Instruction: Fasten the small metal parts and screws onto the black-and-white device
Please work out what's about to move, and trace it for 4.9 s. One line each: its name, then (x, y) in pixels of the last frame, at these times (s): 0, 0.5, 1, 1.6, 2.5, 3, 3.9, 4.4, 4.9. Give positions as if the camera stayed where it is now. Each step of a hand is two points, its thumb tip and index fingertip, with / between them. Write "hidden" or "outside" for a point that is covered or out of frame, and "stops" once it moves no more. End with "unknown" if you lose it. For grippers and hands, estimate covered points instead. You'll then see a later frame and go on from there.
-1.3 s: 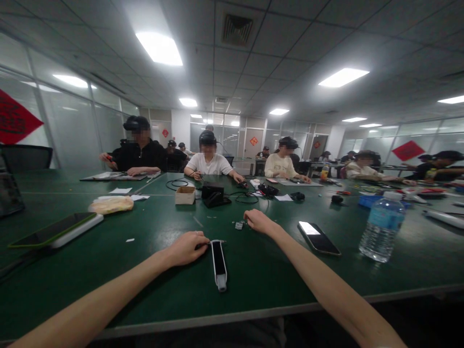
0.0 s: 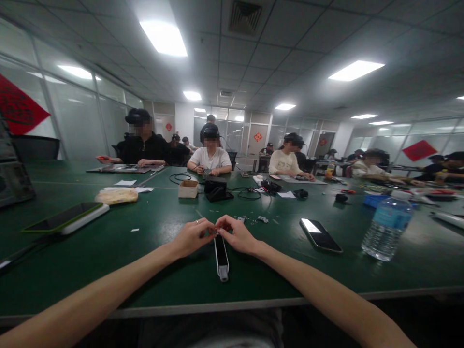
left hand: (213, 234)/(214, 233) (212, 236)/(214, 233) (213, 236)/(214, 234) (211, 237)/(214, 234) (217, 233)/(215, 236) (219, 233)/(216, 237) (214, 233)/(211, 236) (206, 233)/(204, 235) (206, 233)/(204, 235)
right hand: (217, 231)/(216, 229) (217, 232)/(215, 230) (216, 233)/(215, 231) (216, 233)/(214, 231) (217, 230)/(215, 230) (217, 230)/(213, 231) (220, 226)/(217, 226) (231, 228)/(226, 228) (232, 232)/(229, 233)

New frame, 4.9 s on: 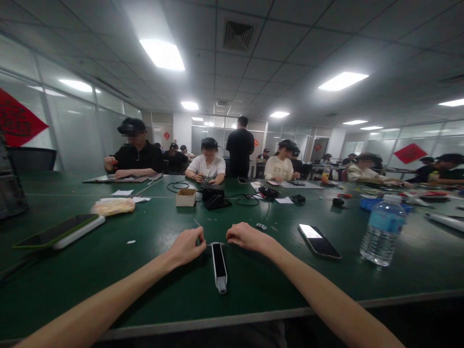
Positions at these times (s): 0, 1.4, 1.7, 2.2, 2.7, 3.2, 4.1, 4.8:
right hand: (230, 241)/(227, 242) (224, 248)/(223, 246) (225, 249)/(223, 245) (228, 249)/(224, 244) (227, 248)/(223, 244) (226, 249)/(221, 243) stops

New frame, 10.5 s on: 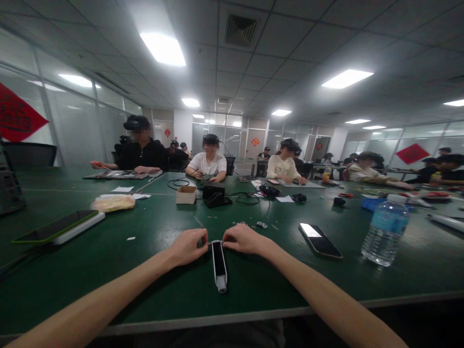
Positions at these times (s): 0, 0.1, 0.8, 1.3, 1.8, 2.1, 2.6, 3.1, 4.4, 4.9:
right hand: (224, 246)/(224, 244) (223, 246)/(224, 244) (224, 246)/(224, 244) (224, 247)/(224, 245) (224, 247)/(225, 245) (224, 247)/(225, 245) (224, 247)/(225, 245) (226, 248)/(225, 244) (254, 226)/(253, 228) (252, 225)/(252, 227)

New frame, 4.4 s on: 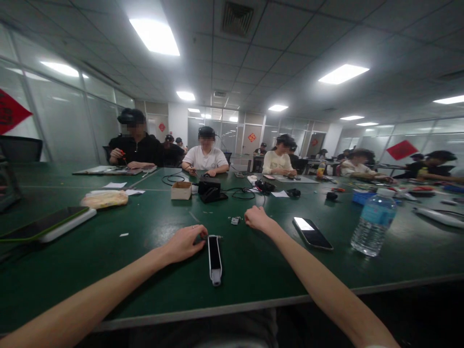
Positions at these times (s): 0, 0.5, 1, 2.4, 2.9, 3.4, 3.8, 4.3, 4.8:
tiny metal screw: hidden hidden (243, 217) (206, 231) stops
right hand: (249, 220)/(248, 223) (247, 220)/(247, 221) (247, 219)/(244, 220) (212, 234)/(206, 235) stops

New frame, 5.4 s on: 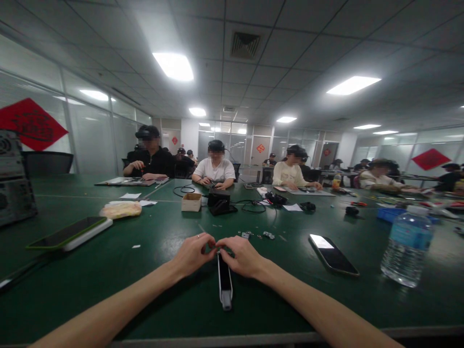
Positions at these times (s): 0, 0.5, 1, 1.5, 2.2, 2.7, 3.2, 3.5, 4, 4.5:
right hand: (221, 252)/(215, 247) (243, 252)/(241, 255) (236, 256)/(237, 258) (234, 256)/(236, 258) (233, 257)/(236, 258) (255, 230)/(256, 230) (268, 226)/(264, 224) (266, 228)/(262, 228) (263, 237)/(262, 238) (261, 238)/(262, 239)

